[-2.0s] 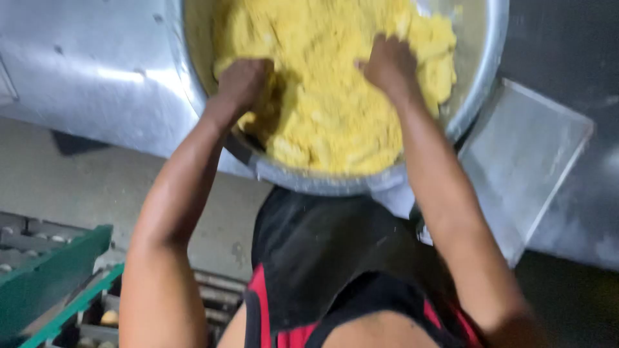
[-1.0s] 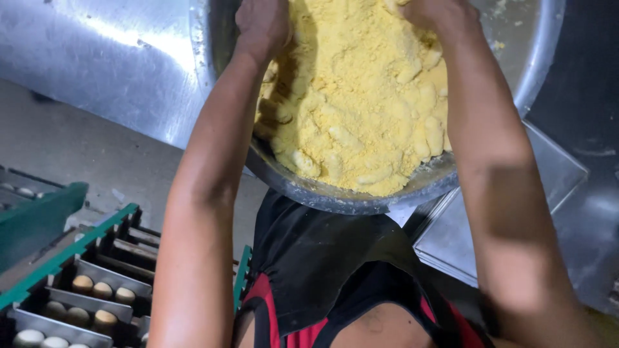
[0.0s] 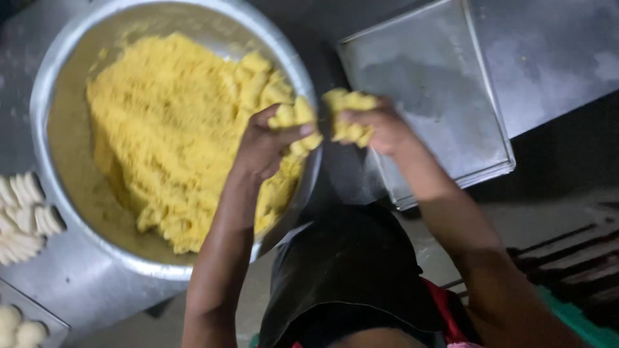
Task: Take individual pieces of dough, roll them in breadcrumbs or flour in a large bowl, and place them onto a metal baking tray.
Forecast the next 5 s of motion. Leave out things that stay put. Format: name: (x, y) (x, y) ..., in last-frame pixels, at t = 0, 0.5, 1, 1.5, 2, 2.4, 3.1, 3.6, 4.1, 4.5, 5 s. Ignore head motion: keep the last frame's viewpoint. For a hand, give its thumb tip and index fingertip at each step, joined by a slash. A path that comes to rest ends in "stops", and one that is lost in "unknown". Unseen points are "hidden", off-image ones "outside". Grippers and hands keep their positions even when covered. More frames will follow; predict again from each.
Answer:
handful of crumb-coated dough pieces: (295, 126) (369, 84) (376, 82) (400, 93) (360, 99) (386, 70) stops
handful of crumb-coated dough pieces: (350, 116) (394, 73) (421, 55) (425, 78) (407, 72) (425, 36) stops
handful of crumb-coated dough pieces: hidden hidden hidden hidden hidden hidden hidden hidden (140, 113) (185, 146) (171, 158)
handful of crumb-coated dough pieces: hidden hidden hidden hidden hidden hidden (228, 58) (195, 93) (206, 41) (200, 64) (220, 85)
left hand: (310, 126)/(302, 109) (366, 80)/(372, 79) (379, 104)/(385, 87) (400, 100)/(407, 93) (355, 99)/(357, 94) (306, 97)/(309, 82) (167, 159)/(156, 146) (147, 124)/(133, 126) (156, 121)/(139, 102) (199, 158)/(196, 139) (195, 169)/(185, 152)
right hand: (345, 111)/(338, 98) (404, 80)/(406, 66) (428, 66)/(434, 50) (442, 87)/(440, 74) (398, 89)/(399, 78) (423, 63)/(427, 48) (250, 61)/(243, 51) (214, 95)/(207, 77) (219, 44)/(229, 27) (211, 58)/(216, 45) (239, 90)/(238, 72)

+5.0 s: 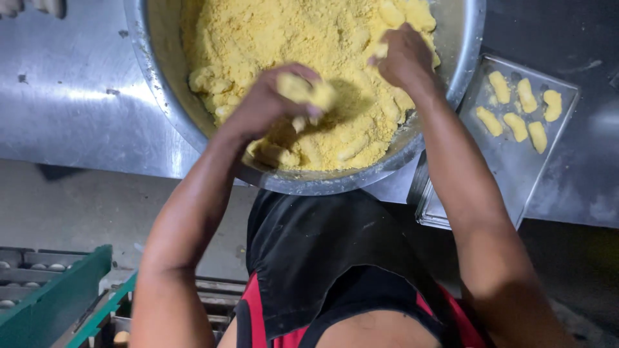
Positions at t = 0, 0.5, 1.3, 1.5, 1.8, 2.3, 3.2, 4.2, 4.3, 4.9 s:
handful of crumb-coated dough pieces: (306, 94) (336, 79) (477, 176) (482, 180) (473, 184) (505, 189) (475, 175) stops
handful of crumb-coated dough pieces: (381, 50) (380, 85) (505, 180) (515, 186) (542, 197) (545, 198) (552, 166) stops
left hand: (315, 120)/(317, 95) (356, 100)/(354, 77) (479, 178)/(483, 176) (483, 181)/(492, 178) (471, 198)/(482, 194) (487, 194)/(500, 186) (332, 51)/(318, 35) (383, 67)/(358, 28) (386, 65)/(358, 33) (322, 36)/(322, 23)
right hand: (372, 61)/(385, 44) (370, 90)/(381, 62) (503, 191)/(508, 177) (509, 194)/(522, 181) (534, 204)/(548, 196) (533, 210)/(542, 203) (452, 67)/(470, 42) (391, 28)/(414, 36) (391, 36)/(410, 40) (388, 20)/outside

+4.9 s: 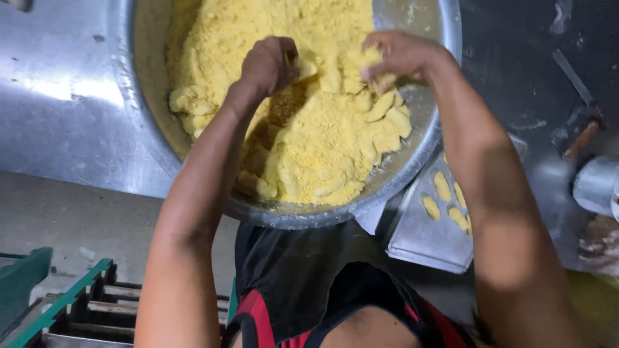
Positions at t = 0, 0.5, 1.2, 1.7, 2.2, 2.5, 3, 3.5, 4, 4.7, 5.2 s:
metal baking tray: (457, 193) (457, 193) (457, 193) (457, 193) (457, 193) (457, 193) (457, 193) (457, 193) (457, 193) (457, 193) (449, 182)
crumb-coated dough piece: (306, 68) (310, 62) (283, 45) (306, 92) (416, 188) (432, 212) (413, 191) (442, 186) (446, 199) (494, 234) (494, 234)
handful of crumb-coated dough pieces: (368, 60) (380, 33) (365, 74) (344, 105) (469, 219) (479, 223) (498, 228) (539, 272) stops
left hand: (300, 72)/(301, 61) (305, 77)/(296, 55) (283, 52)/(285, 34) (297, 101)/(299, 95) (417, 207)/(425, 191) (430, 220)/(434, 212) (446, 222)/(446, 218) (404, 202)/(409, 197) (424, 192)/(431, 186) (422, 224)/(423, 214) (379, 226)/(369, 220)
right hand: (362, 65)/(364, 45) (370, 46)/(370, 30) (352, 78)/(350, 61) (327, 102)/(333, 80) (439, 212)/(448, 190) (460, 225)/(470, 208) (479, 230)/(489, 216) (449, 177)/(486, 152) (459, 205)/(466, 198) (481, 244)/(491, 241) (457, 260)/(458, 256)

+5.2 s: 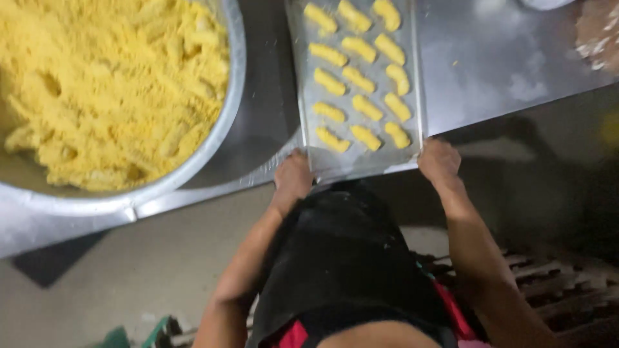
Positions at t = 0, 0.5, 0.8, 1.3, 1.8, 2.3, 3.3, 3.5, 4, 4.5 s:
metal baking tray: (360, 77) (367, 75) (354, 41) outside outside stops
handful of crumb-coated dough pieces: hidden hidden hidden hidden hidden hidden hidden hidden (43, 21) (37, 89)
left hand: (314, 161)/(304, 160) (316, 167)/(311, 167) (306, 142)/(302, 130) (270, 10)/(269, 8) (276, 103)/(267, 109) (244, 68)/(245, 62) (60, 3)/outside outside (52, 24)/(42, 8) (23, 84)/(24, 81)
right hand: (422, 152)/(424, 148) (427, 159)/(429, 152) (418, 123)/(417, 112) outside (406, 62)/(416, 69) (387, 59)/(401, 52) outside outside outside outside

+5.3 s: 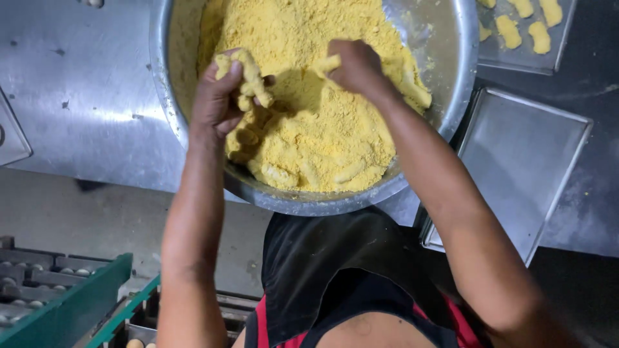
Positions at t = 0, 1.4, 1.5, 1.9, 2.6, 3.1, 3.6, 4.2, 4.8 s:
handful of crumb-coated dough pieces: (246, 77) (507, 165) (516, 160) (507, 169) (513, 182) (498, 181) (483, 176) hidden hidden
handful of crumb-coated dough pieces: (329, 66) (508, 158) (515, 155) (550, 162) (526, 181) (525, 179) (545, 134) stops
left hand: (245, 66)/(247, 50) (494, 151)/(501, 154) (498, 156)/(508, 155) (488, 176)/(498, 171) (486, 180)/(500, 171) (475, 183)/(486, 169) (463, 170)/(467, 163) (385, 134)/(389, 113) (304, 70)/(282, 63)
right hand: (329, 76)/(332, 53) (519, 171)/(531, 158) (522, 167)/(537, 159) (560, 177)/(575, 169) (523, 192)/(541, 181) (532, 189)/(551, 181) (534, 202)/(559, 194) (465, 106)/(474, 88) (382, 59)/(410, 67)

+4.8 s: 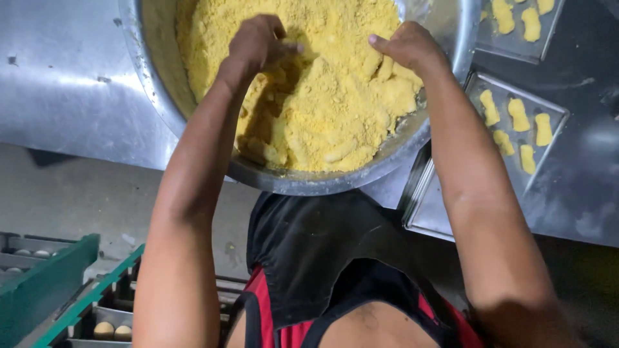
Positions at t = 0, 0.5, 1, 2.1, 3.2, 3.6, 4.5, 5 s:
handful of crumb-coated dough pieces: hidden (237, 27) (260, 70) (219, 108) (474, 170) (480, 175) (458, 186) (481, 209)
handful of crumb-coated dough pieces: hidden hidden hidden (294, 34) (493, 166) (515, 174) (528, 205) (508, 200)
left hand: (286, 47)/(262, 36) (249, 45)/(244, 31) (253, 65)/(258, 64) (214, 115)/(227, 97) (469, 168)/(479, 167) (468, 182)/(488, 168) (454, 194)/(460, 176) (466, 210)/(484, 204)
right hand: (372, 43)/(401, 55) (351, 96)/(343, 85) (323, 132)/(319, 100) (297, 48)/(306, 21) (490, 173)/(499, 162) (504, 180)/(523, 170) (506, 215)/(526, 205) (495, 212)/(510, 205)

